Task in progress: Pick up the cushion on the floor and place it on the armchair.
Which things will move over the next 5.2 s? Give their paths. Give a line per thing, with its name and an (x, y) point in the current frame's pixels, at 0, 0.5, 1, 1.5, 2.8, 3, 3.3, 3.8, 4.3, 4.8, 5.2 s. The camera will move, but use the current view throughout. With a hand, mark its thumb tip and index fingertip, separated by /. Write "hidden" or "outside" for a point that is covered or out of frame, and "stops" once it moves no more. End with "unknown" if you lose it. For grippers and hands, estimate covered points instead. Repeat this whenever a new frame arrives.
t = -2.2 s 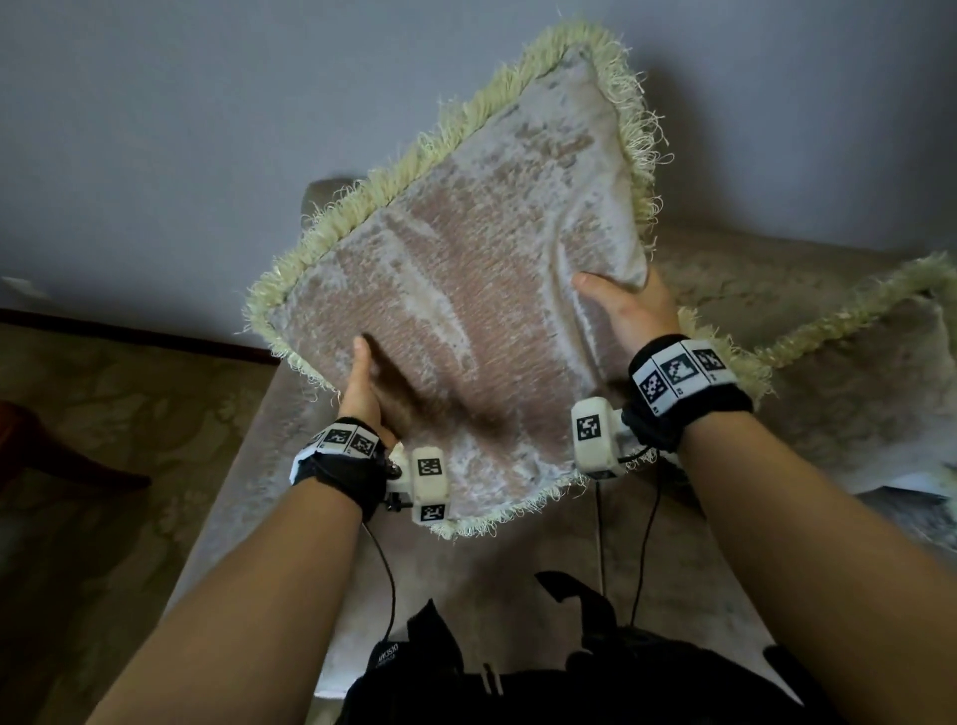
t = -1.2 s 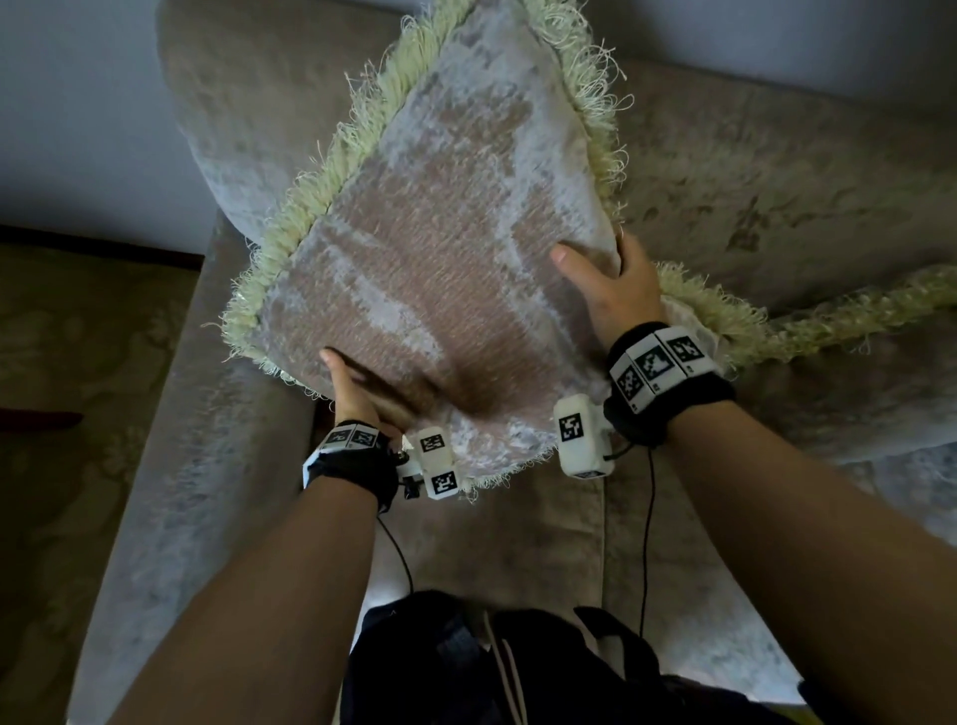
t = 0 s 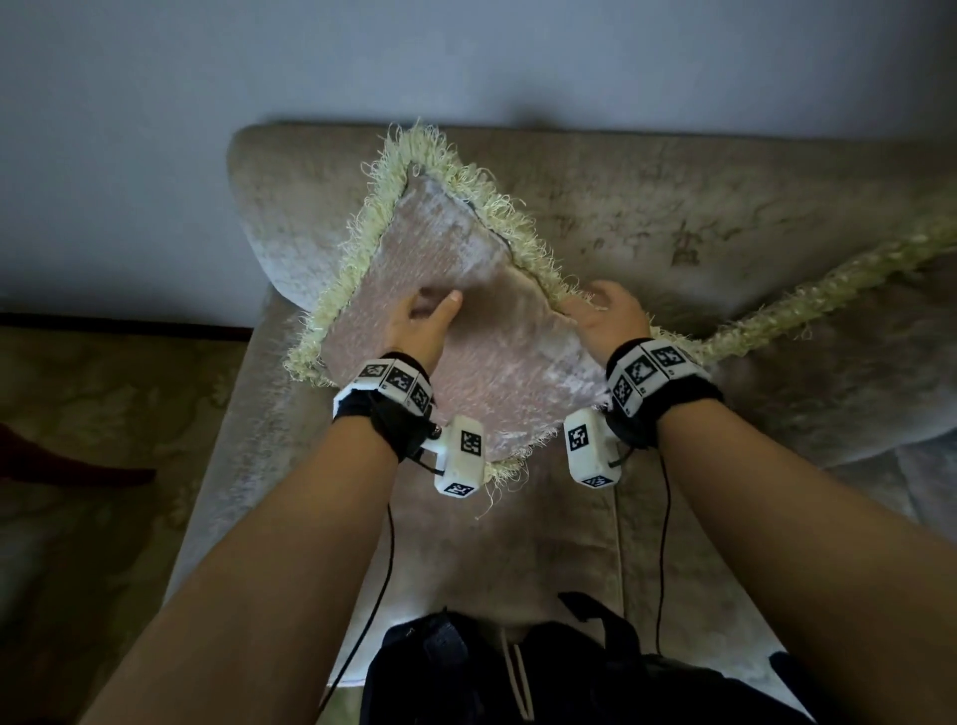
left hand: (456, 294)/(422, 296) (499, 249)/(456, 247) (393, 216)/(376, 212) unknown
right hand: (566, 292)/(590, 280) (642, 274)/(627, 284) (669, 269)/(629, 293) unknown

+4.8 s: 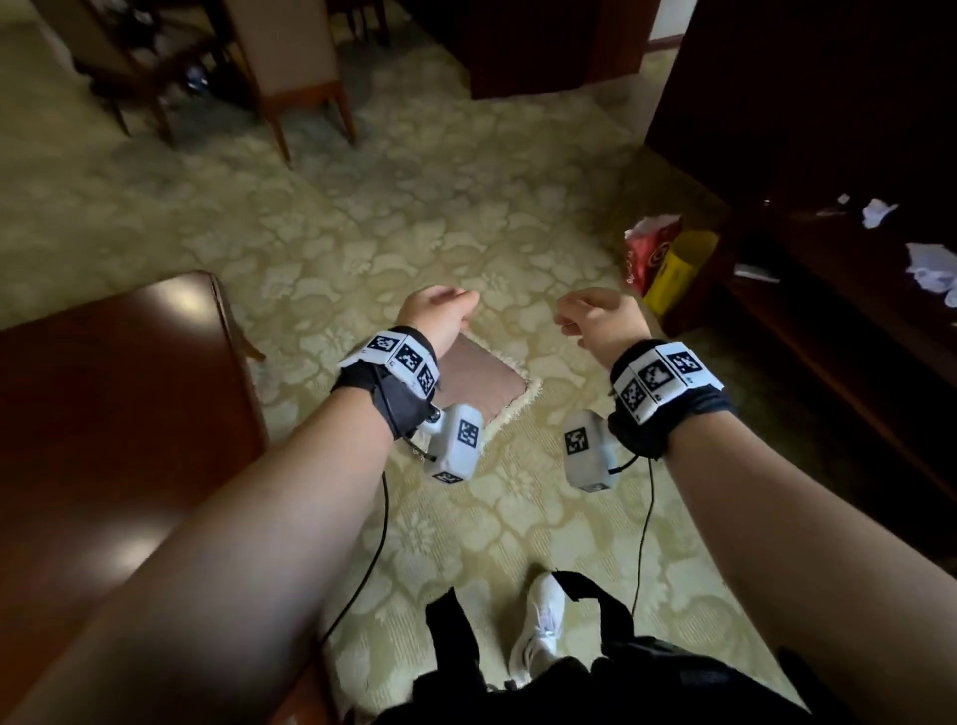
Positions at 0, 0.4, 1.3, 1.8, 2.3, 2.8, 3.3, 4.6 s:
mauve velvet fringed cushion: (467, 389) (467, 389) (467, 389) (467, 389) (467, 389) (441, 392) (445, 389) (128, 278)
left hand: (479, 296)/(477, 300) (416, 232)/(415, 242) (394, 268)/(392, 284) (403, 348)/(388, 369) (413, 391)/(389, 415) (410, 395)/(396, 419) (404, 389)/(401, 418) (22, 335)/(29, 438)
right hand: (562, 302)/(555, 309) (494, 212)/(491, 218) (460, 232)/(462, 239) (461, 318)/(469, 318) (462, 348)/(481, 347) (459, 345)/(483, 353) (466, 341)/(484, 356) (175, 191)/(196, 209)

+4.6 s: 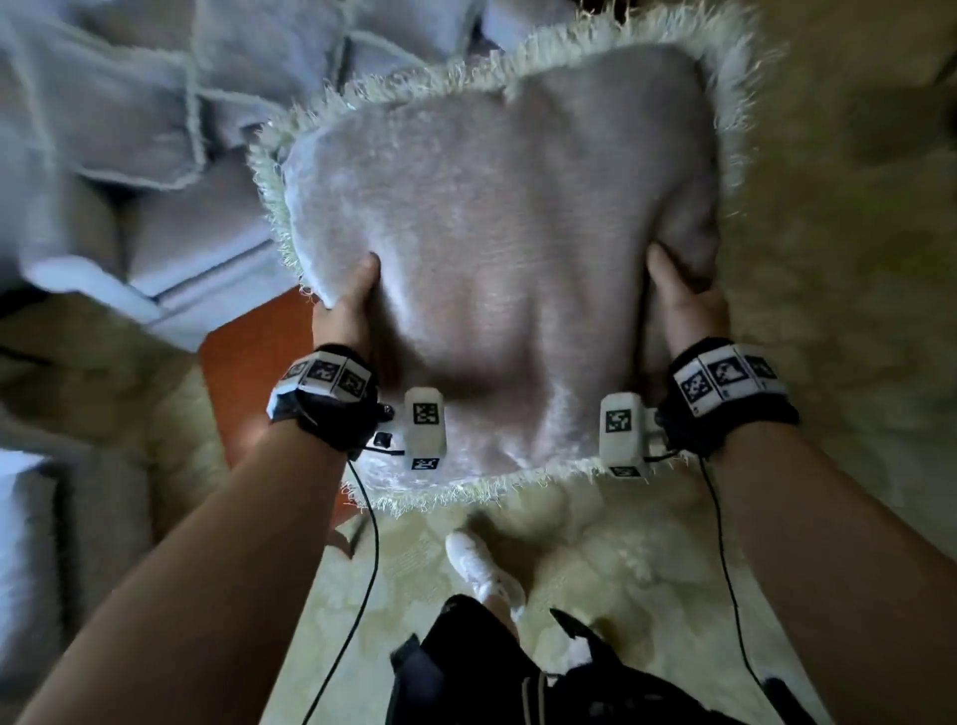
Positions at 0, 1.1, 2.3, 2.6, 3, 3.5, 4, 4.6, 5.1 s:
mauve velvet fringed cushion: (508, 269) outside outside outside outside outside outside outside outside
left hand: (377, 247)/(362, 282) outside outside outside outside outside outside outside outside
right hand: (647, 249)/(665, 269) outside outside outside outside outside outside outside outside

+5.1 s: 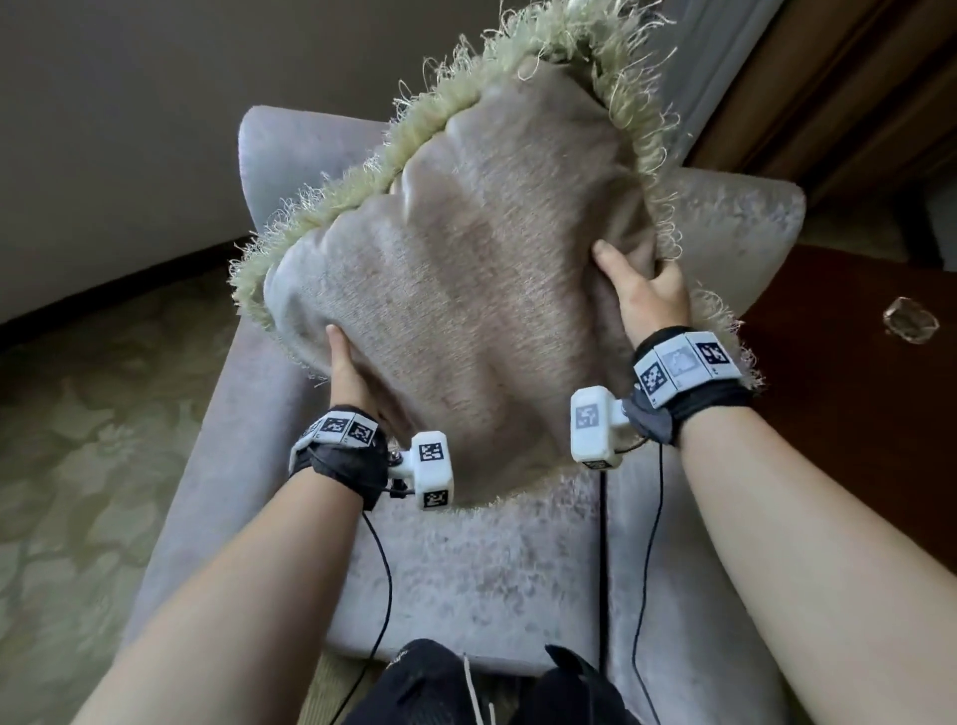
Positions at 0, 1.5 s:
mauve velvet fringed cushion: (478, 284) (466, 332)
left hand: (332, 312)/(372, 354) (379, 343)/(374, 388)
right hand: (593, 232)/(621, 256) (525, 319)/(577, 309)

